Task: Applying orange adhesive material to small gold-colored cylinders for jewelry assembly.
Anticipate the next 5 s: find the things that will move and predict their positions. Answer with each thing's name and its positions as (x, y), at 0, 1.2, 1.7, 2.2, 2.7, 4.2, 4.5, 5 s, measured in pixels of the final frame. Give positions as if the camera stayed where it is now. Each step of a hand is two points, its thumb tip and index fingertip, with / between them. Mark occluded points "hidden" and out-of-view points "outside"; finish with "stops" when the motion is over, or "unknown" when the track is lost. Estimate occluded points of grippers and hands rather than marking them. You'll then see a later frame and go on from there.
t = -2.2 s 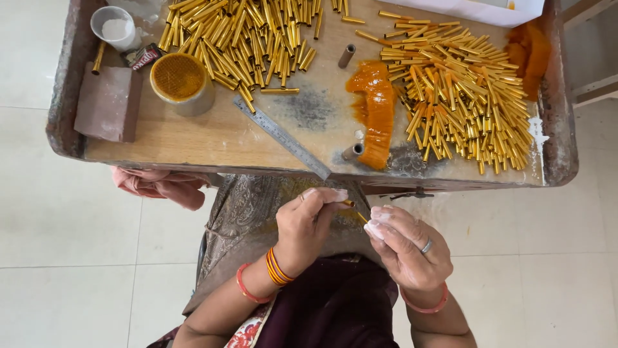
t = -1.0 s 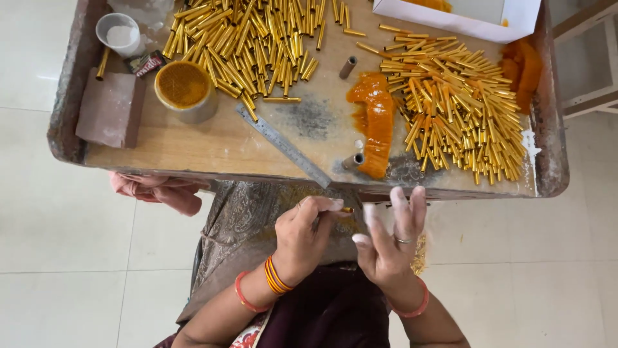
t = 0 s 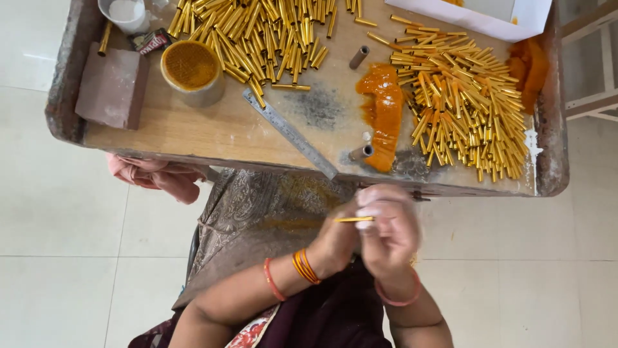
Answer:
gold tube with orange tip: (354, 219) (372, 203) (373, 162) (382, 139) (381, 141) hidden hidden hidden
grey metal sleeve: (361, 153) (361, 153) (361, 153) (361, 153) (369, 142) (361, 146) (363, 147) (358, 151)
left hand: (350, 195)/(371, 203) (357, 210)/(356, 202) (277, 151)/(277, 147) (280, 148)/(280, 145) (305, 76)/(293, 67) (327, 124)/(329, 113) (339, 184)/(344, 179) (356, 202)/(381, 218)
right hand: (355, 218)/(358, 209) (378, 203)/(384, 197) (371, 161)/(382, 154) (381, 143)/(396, 132) (363, 145)/(380, 129) (353, 153)/(369, 136) (351, 154)/(367, 138) (389, 160)/(394, 151)

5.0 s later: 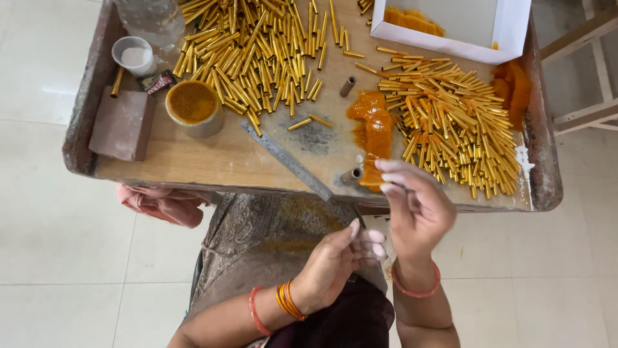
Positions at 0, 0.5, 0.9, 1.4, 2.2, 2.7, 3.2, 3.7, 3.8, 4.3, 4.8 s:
gold tube with orange tip: hidden (383, 226) (385, 229) (341, 229) (340, 238) (329, 216) (332, 204) (330, 202) (331, 202) (328, 197) hidden
grey metal sleeve: (351, 176) (351, 176) (351, 176) (351, 176) (351, 176) (351, 176) (351, 176) (351, 176) (351, 176) (351, 176) (347, 160)
left hand: (353, 223)/(378, 238) (357, 238)/(354, 212) (365, 234)/(360, 226) (344, 239)/(347, 234) (332, 228)/(332, 225) (313, 215)/(296, 189) (310, 208)/(295, 184) (313, 207)/(297, 184) (314, 206)/(297, 183) (313, 204)/(297, 179) (351, 168)/(350, 125)
right hand: (379, 183)/(384, 174) (402, 227)/(401, 217) (400, 230)/(400, 222) (352, 246)/(358, 235) (343, 249)/(339, 230) (339, 225)/(338, 214) (340, 216)/(339, 201) (340, 217)/(338, 200) (339, 217)/(338, 200) (338, 211)/(337, 198) (365, 186)/(380, 177)

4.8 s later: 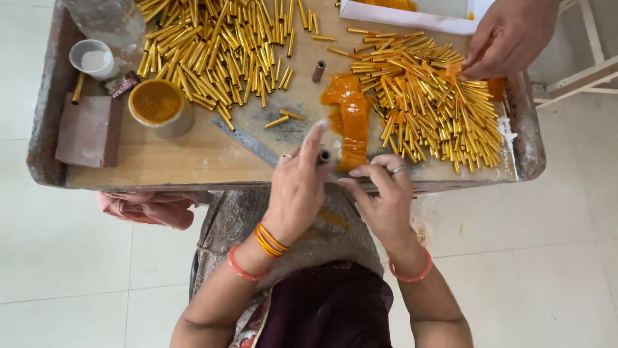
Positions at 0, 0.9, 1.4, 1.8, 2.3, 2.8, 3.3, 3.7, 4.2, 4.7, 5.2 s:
gold tube with orange tip: hidden hidden hidden (357, 160) (378, 186) (337, 233) (342, 246) (355, 208) (367, 223) (340, 238) (334, 246)
gold tube: (276, 122) (276, 122) (276, 122) (276, 122) (276, 122) (276, 122) (276, 122) (275, 136) (329, 225) (332, 241) (332, 231)
grey metal sleeve: (322, 158) (299, 162) stops
left hand: (326, 165)/(319, 122) (352, 173)/(352, 134) (348, 166)/(354, 143) (350, 164)/(355, 153) (350, 192)/(357, 163) (328, 224)/(330, 223) (323, 241)/(324, 240) (278, 138)/(273, 132) (325, 232)/(333, 222) (330, 227)/(337, 232) (324, 232)/(332, 235)
right hand: (343, 181)/(357, 171) (364, 166)/(364, 158) (365, 166)/(364, 157) (366, 168)/(369, 157) (380, 191)/(384, 183) (348, 255)/(351, 221) (343, 234)/(341, 234) (354, 205)/(353, 204) (368, 222)/(369, 217) (340, 238)/(353, 221) (357, 168)/(357, 162)

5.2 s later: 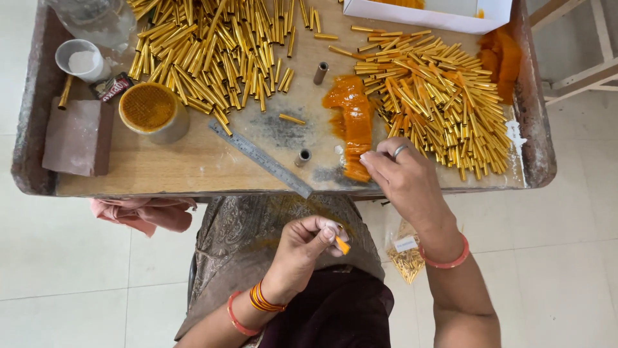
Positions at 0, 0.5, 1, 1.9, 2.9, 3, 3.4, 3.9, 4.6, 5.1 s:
gold tube with orange tip: (340, 243) (342, 247) (342, 249) (348, 230) (362, 224) (364, 222) (351, 225) (330, 220) (347, 219) (361, 218)
gold tube: (339, 227) (339, 228) (334, 227) (337, 213) (337, 225) (338, 221) (337, 221) hidden hidden hidden
left hand: (330, 228)/(338, 232) (333, 232)/(340, 234) (334, 236)/(338, 237) (340, 224)/(336, 217) (325, 229)/(326, 219) (328, 229)/(325, 220) (329, 228)/(325, 220) (322, 222)/(320, 217) (303, 222)/(307, 218) (351, 235)/(342, 220)
right hand: (367, 163)/(366, 157) (368, 161)/(369, 155) (367, 167)/(371, 163) (353, 235)/(356, 228) (361, 223)/(360, 219) (362, 223)/(364, 218) (348, 225)/(351, 219) (331, 230)/(338, 209) (342, 179)/(343, 175) (370, 214)/(368, 209)

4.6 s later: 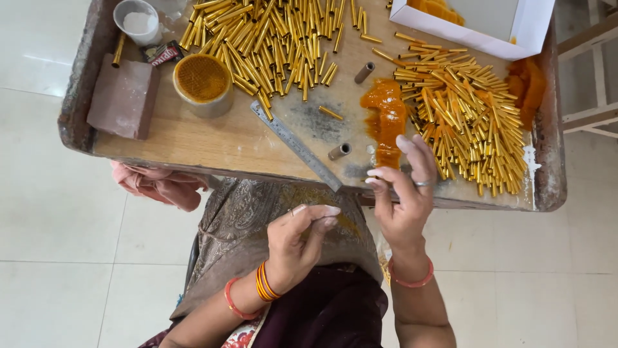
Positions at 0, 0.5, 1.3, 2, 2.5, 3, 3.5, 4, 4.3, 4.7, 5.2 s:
gold tube with orange tip: (371, 217) (386, 218) (354, 216) (359, 233) (353, 238) (359, 230) (384, 191) (395, 201) (379, 191) (361, 152) (383, 165)
gold tube: (330, 112) (330, 112) (330, 112) (330, 112) (330, 112) (330, 112) (330, 112) (330, 112) (330, 112) (330, 112) (345, 114)
grey metal sleeve: (339, 152) (339, 152) (339, 152) (339, 152) (339, 152) (339, 152) (339, 152) (339, 152) (339, 152) (339, 152) (370, 164)
left hand: (326, 215)/(332, 211) (374, 233)/(367, 217) (354, 222)/(358, 220) (359, 239)/(363, 228) (355, 238)/(361, 234) (347, 228)/(349, 219) (362, 230)/(360, 187) (364, 229)/(354, 187) (372, 253)/(368, 246) (323, 180)/(317, 171) (336, 117)/(346, 98)
right hand: (369, 178)/(372, 173) (396, 214)/(392, 210) (365, 235)/(374, 230) (369, 223)/(368, 221) (399, 203)/(399, 205) (366, 235)/(370, 228) (380, 191)/(390, 184) (406, 200)/(410, 192) (391, 193)/(399, 184) (364, 155)/(378, 147) (365, 169)/(382, 154)

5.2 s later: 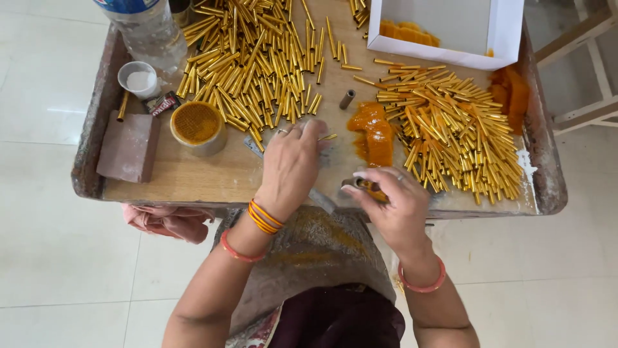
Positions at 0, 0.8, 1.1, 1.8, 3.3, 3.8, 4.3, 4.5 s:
gold tube with orange tip: (364, 183) hidden hidden (359, 239) (351, 250) (347, 248) (336, 229) (341, 222)
gold tube: (326, 137) (317, 172) stops
left hand: (317, 142)/(323, 124) (318, 216)/(318, 214) (332, 240)/(348, 252) (344, 225)/(362, 236) (344, 247)/(344, 239) (339, 240)/(339, 239) (316, 231)/(302, 204) (317, 227)/(305, 200)
right hand: (347, 188)/(361, 173) (338, 196)/(351, 180) (334, 198)/(346, 182) (371, 235)/(371, 229) (352, 256)/(354, 241) (350, 259)/(347, 240) (346, 240)/(345, 229) (350, 234)/(350, 218)

